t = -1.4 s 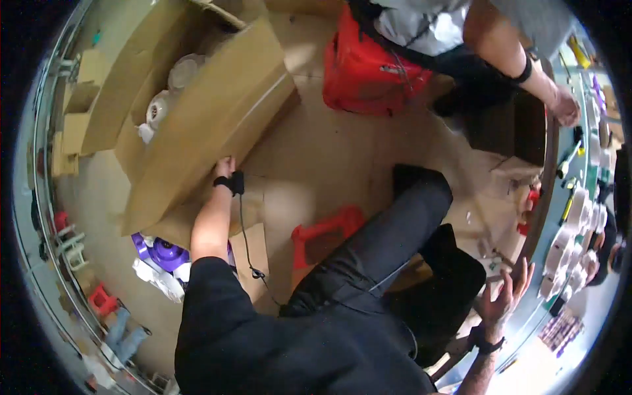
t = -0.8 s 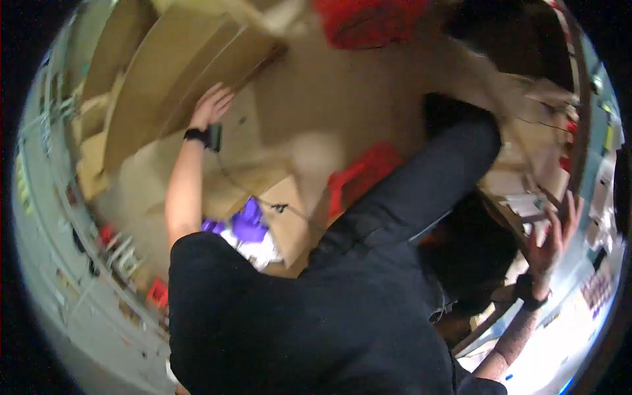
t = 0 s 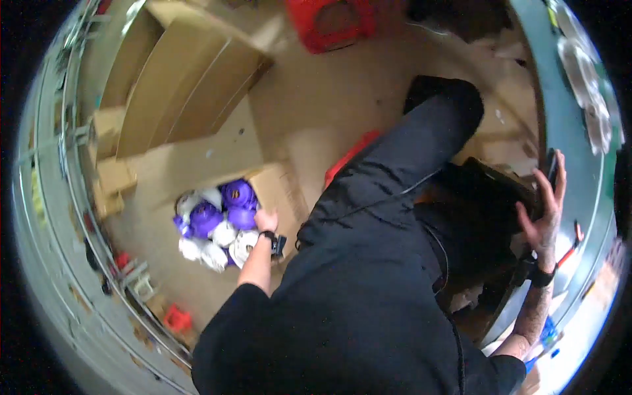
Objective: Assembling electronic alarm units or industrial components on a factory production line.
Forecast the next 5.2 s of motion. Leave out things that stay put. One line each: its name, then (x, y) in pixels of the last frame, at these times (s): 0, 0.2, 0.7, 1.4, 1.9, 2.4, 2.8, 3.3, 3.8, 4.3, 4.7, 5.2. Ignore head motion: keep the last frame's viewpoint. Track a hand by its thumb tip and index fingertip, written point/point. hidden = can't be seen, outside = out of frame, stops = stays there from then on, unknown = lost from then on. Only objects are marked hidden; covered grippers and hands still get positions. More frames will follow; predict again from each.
cardboard box of purple and white housings: (227, 219) (233, 207) (241, 171) (298, 77) (314, 69) stops
left hand: (276, 207)/(270, 207) (264, 189)/(260, 189) (278, 129)/(275, 129) (390, 77)/(380, 78) (457, 57)/(426, 27) (485, 40)/(475, 32) (486, 11)/(491, 25) (509, 2)/(504, 5) (510, 7)/(504, 2) (510, 34)/(509, 27) (488, 46)/(493, 41) (395, 8)/(398, 10)
right hand: (531, 197)/(538, 165) (523, 210)/(529, 178) (521, 212)/(524, 181) (526, 214)/(528, 190) (500, 241)/(502, 222) (498, 282)/(501, 264) (502, 279)/(502, 265) (486, 266)/(486, 249) (482, 226)/(480, 213) (478, 227)/(481, 207) (472, 223)/(479, 198) outside

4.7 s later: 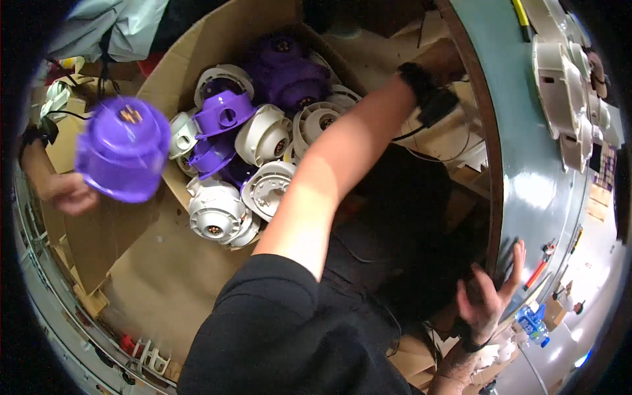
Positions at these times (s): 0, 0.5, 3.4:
black phone with white cable: hidden (385, 57) (470, 156)
left hand: (464, 75)/(469, 67) (371, 60)/(372, 59) (156, 163)/(169, 163)
right hand: (465, 288)/(471, 275) (412, 46)/(387, 33) (461, 198)/(486, 196)

